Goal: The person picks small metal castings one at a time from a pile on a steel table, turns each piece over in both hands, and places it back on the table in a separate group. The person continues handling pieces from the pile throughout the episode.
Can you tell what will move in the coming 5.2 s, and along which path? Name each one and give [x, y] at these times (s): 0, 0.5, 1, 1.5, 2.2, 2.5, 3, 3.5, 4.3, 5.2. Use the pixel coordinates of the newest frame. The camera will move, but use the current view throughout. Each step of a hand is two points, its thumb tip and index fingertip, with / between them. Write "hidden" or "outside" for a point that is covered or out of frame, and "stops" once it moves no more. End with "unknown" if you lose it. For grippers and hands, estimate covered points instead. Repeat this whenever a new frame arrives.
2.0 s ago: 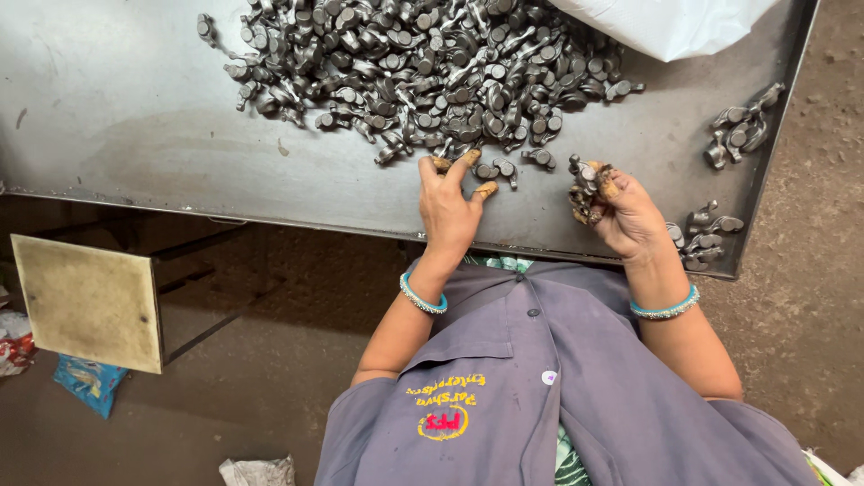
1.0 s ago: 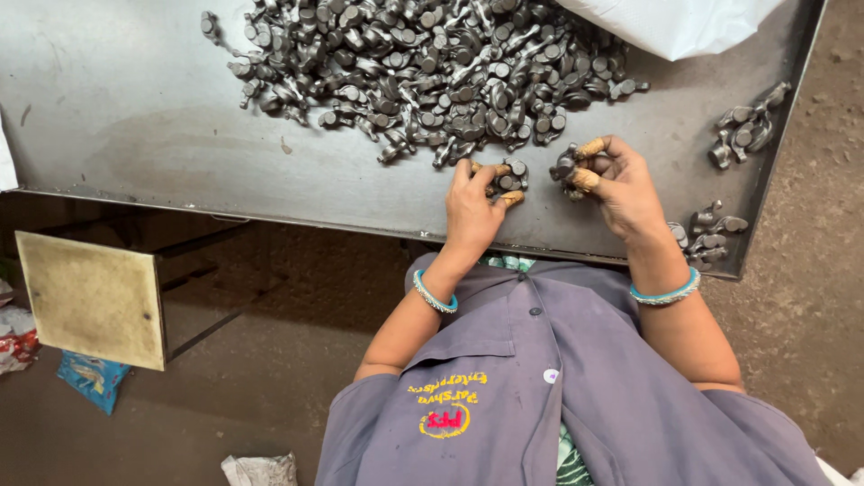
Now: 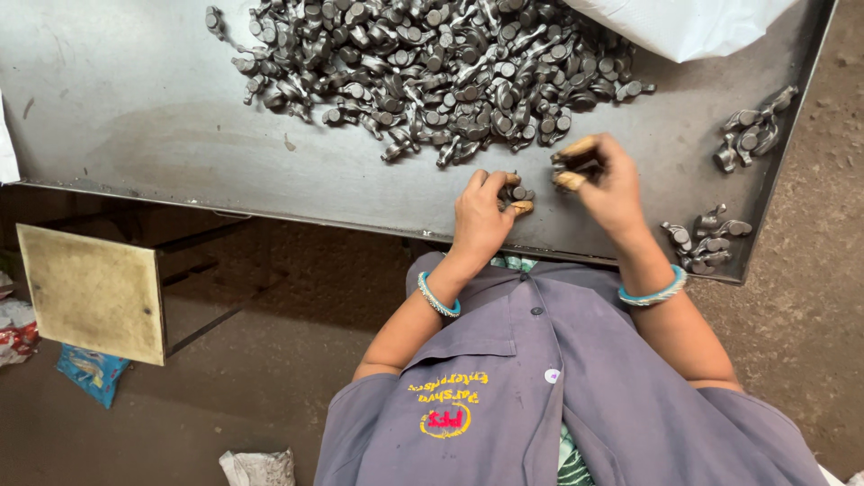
small metal casting: [564, 163] [566, 186] hidden hidden hidden hidden hidden hidden hidden hidden
small metal casting: [518, 193] [518, 197] [536, 187] [545, 181] hidden hidden hidden hidden hidden hidden
small metal casting: hidden hidden hidden hidden hidden [562, 137] [589, 183] [615, 105] hidden hidden
small metal casting: hidden hidden hidden hidden hidden hidden [559, 135] [559, 135] [600, 164] hidden
small metal casting: hidden hidden hidden hidden hidden hidden [545, 158] [545, 158] [545, 158] [529, 178]
small metal casting: hidden hidden hidden hidden hidden hidden [528, 145] [532, 177] [540, 185] [526, 195]
left hand: [521, 205]/[516, 178] [543, 200]/[543, 183] [512, 182]/[506, 172] [529, 188]/[532, 158] [526, 175]/[519, 129] [511, 157]/[514, 104] [525, 169]/[523, 134] [527, 196]/[526, 170] [526, 203]/[530, 177] [502, 205]/[509, 189]
right hand: [558, 175]/[566, 154] [582, 182]/[577, 171] [566, 174]/[584, 149] [562, 191]/[571, 172] [605, 131]/[620, 97] [563, 153]/[562, 128] [605, 177]/[605, 165] [599, 146]/[607, 120] [605, 171]/[625, 155] [539, 173]/[536, 155]

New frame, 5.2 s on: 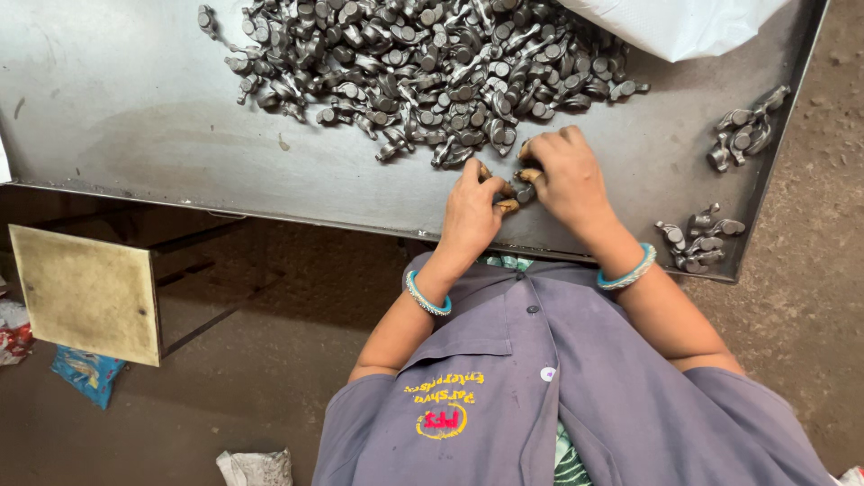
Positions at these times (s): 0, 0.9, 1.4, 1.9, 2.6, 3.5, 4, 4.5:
small metal casting: [524, 178] [556, 179] [553, 182] [589, 126] hidden hidden hidden hidden
small metal casting: [521, 194] [533, 201] [532, 201] [543, 175] [567, 181] [569, 164] [752, 92] [747, 95]
left hand: [498, 205]/[505, 189] [542, 182]/[540, 173] [533, 166]/[541, 165] [495, 157]/[498, 153] [549, 173]/[554, 159] [498, 171]/[483, 146] [439, 176]/[396, 112] [485, 185]/[439, 133]
right hand: [534, 173]/[530, 155] [578, 181]/[572, 166] [580, 178]/[572, 179] [583, 153]/[599, 126] [582, 170]/[567, 172] [588, 158]/[581, 153] [746, 101]/[759, 91] [565, 130]/[570, 93]

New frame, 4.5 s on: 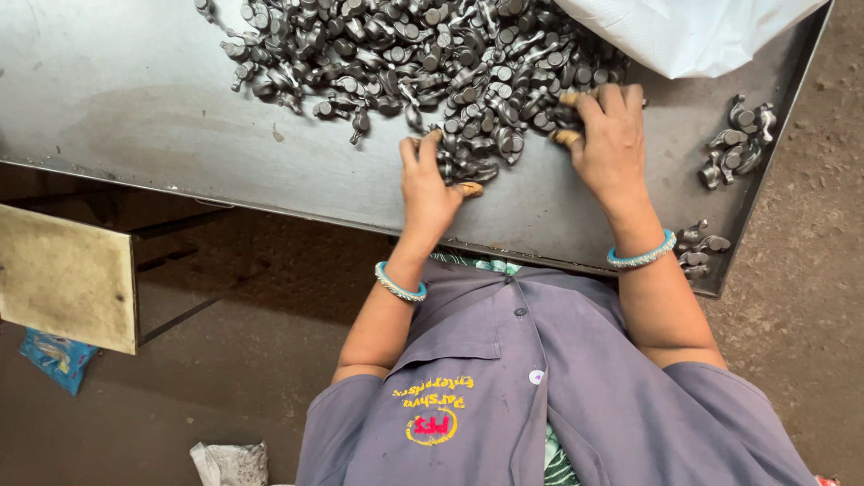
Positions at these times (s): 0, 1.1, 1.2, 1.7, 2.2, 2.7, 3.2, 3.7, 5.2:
small metal casting: hidden hidden [626, 148] [632, 178] [602, 181] hidden hidden hidden hidden
small metal casting: hidden hidden hidden hidden hidden [603, 160] [606, 190] hidden hidden
left hand: [480, 188]/[437, 133] [534, 182]/[516, 144] [542, 187]/[526, 151] [548, 222]/[546, 194] [543, 225]/[546, 197] [542, 223]/[544, 197] [543, 225]/[541, 198] [540, 223]/[538, 187] [540, 225]/[536, 201]
right hand: [562, 138]/[569, 102] [626, 154]/[653, 123] [622, 162]/[633, 131] [645, 185]/[647, 165] [622, 194]/[635, 167] [593, 170]/[620, 152] [617, 199]/[613, 180] [579, 170]/[591, 133] [582, 193]/[585, 165]

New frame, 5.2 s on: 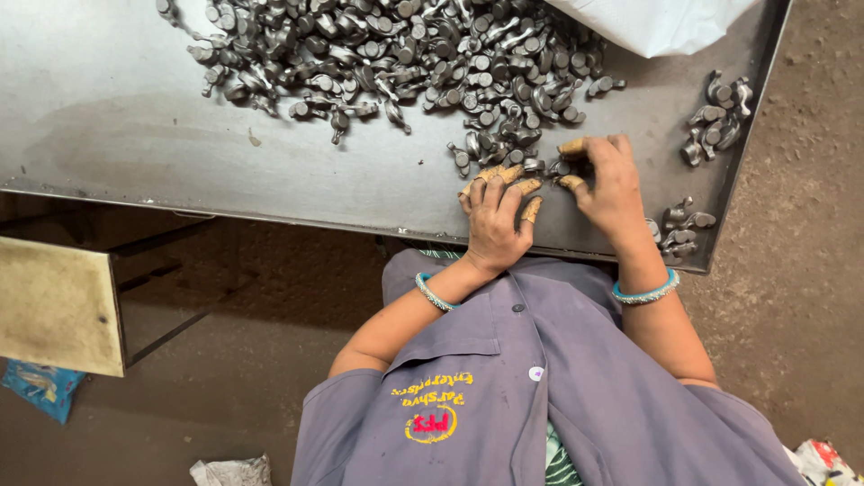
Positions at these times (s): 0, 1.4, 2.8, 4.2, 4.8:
left hand: [528, 214]/[522, 190] [525, 173]/[529, 158] [487, 174]/[486, 160] [487, 174]/[481, 152] [479, 172]/[465, 152]
right hand: [567, 179]/[568, 150] [566, 188]/[582, 173] [526, 183]/[531, 165] [541, 147]/[549, 126] [530, 180]/[538, 158]

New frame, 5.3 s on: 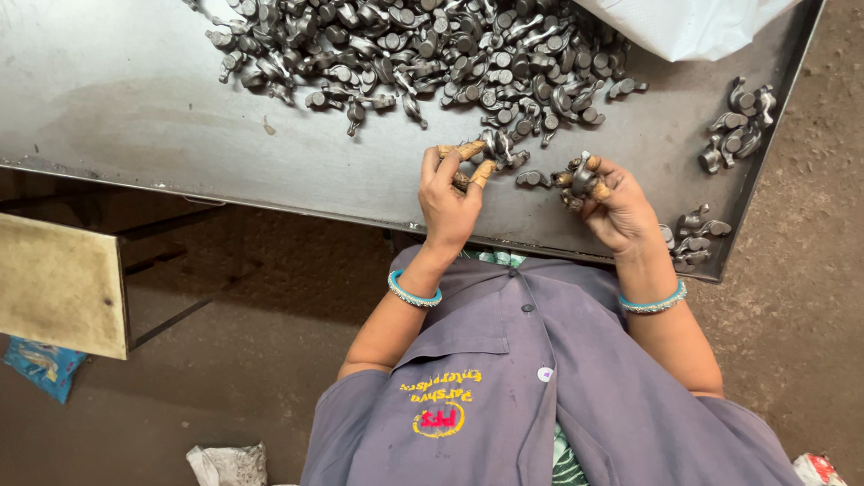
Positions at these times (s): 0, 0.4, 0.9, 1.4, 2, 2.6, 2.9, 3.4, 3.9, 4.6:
small metal casting: [582, 175] [565, 199] hidden hidden hidden hidden hidden hidden hidden hidden
small metal casting: [533, 178] [533, 178] [526, 180] [569, 179] [564, 180] hidden hidden hidden hidden hidden
small metal casting: hidden hidden hidden hidden hidden [524, 163] [544, 167] [553, 183] [552, 184] [552, 197]
left hand: [487, 168]/[474, 149] [480, 169]/[464, 134] [480, 182]/[467, 147] [520, 198]/[506, 173] [510, 194]/[499, 170] [485, 177]/[478, 157] [491, 177]/[484, 157] [533, 201]/[538, 176] [525, 199]/[532, 178] [531, 202]/[530, 201]
right hand: [595, 183]/[583, 164] [571, 191]/[560, 179] [525, 188]/[537, 170] [594, 180]/[579, 152] [579, 184]/[574, 165] [519, 181]/[533, 149] [561, 173]/[573, 159] [575, 186]/[594, 166] [571, 193]/[579, 170] [566, 195]/[560, 187]

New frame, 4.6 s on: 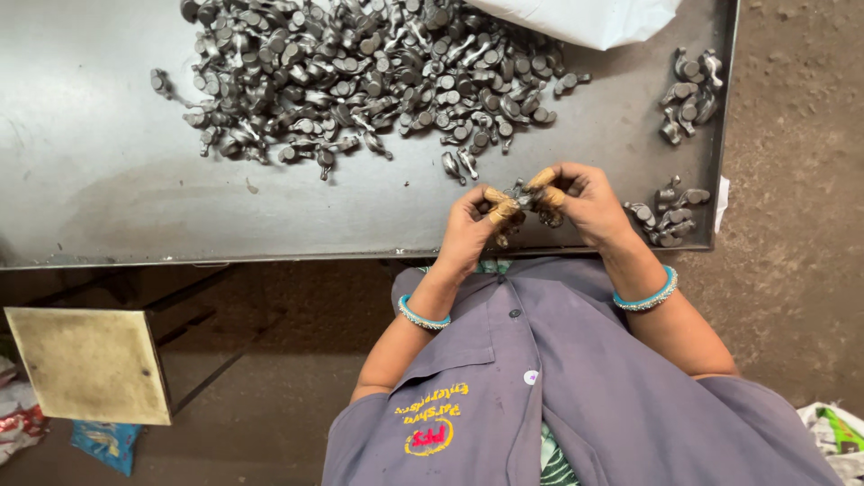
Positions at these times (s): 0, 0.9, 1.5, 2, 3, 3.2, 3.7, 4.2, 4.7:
small metal casting: [525, 198] [710, 95] [700, 96] stops
small metal casting: [510, 195] [510, 195] [508, 195] [573, 168] hidden hidden hidden hidden hidden
small metal casting: hidden hidden hidden hidden [523, 169] [524, 175] [560, 170] [546, 195] hidden
small metal casting: [467, 163] [467, 163] [467, 163] [476, 167] [477, 179] stops
left hand: [509, 207]/[509, 206] [451, 189]/[443, 173] [465, 191]/[446, 147] [483, 191]/[465, 159] [490, 198]/[479, 162] [489, 197]/[480, 162] [484, 196]/[479, 160] stops
right hand: [541, 193]/[535, 186] [707, 129]/[721, 117] [512, 207]/[507, 182] [598, 166]/[575, 146] [529, 175]/[531, 145] [532, 191]/[535, 158] [575, 170]/[564, 152] [554, 182]/[547, 171] [512, 141]/[512, 119]

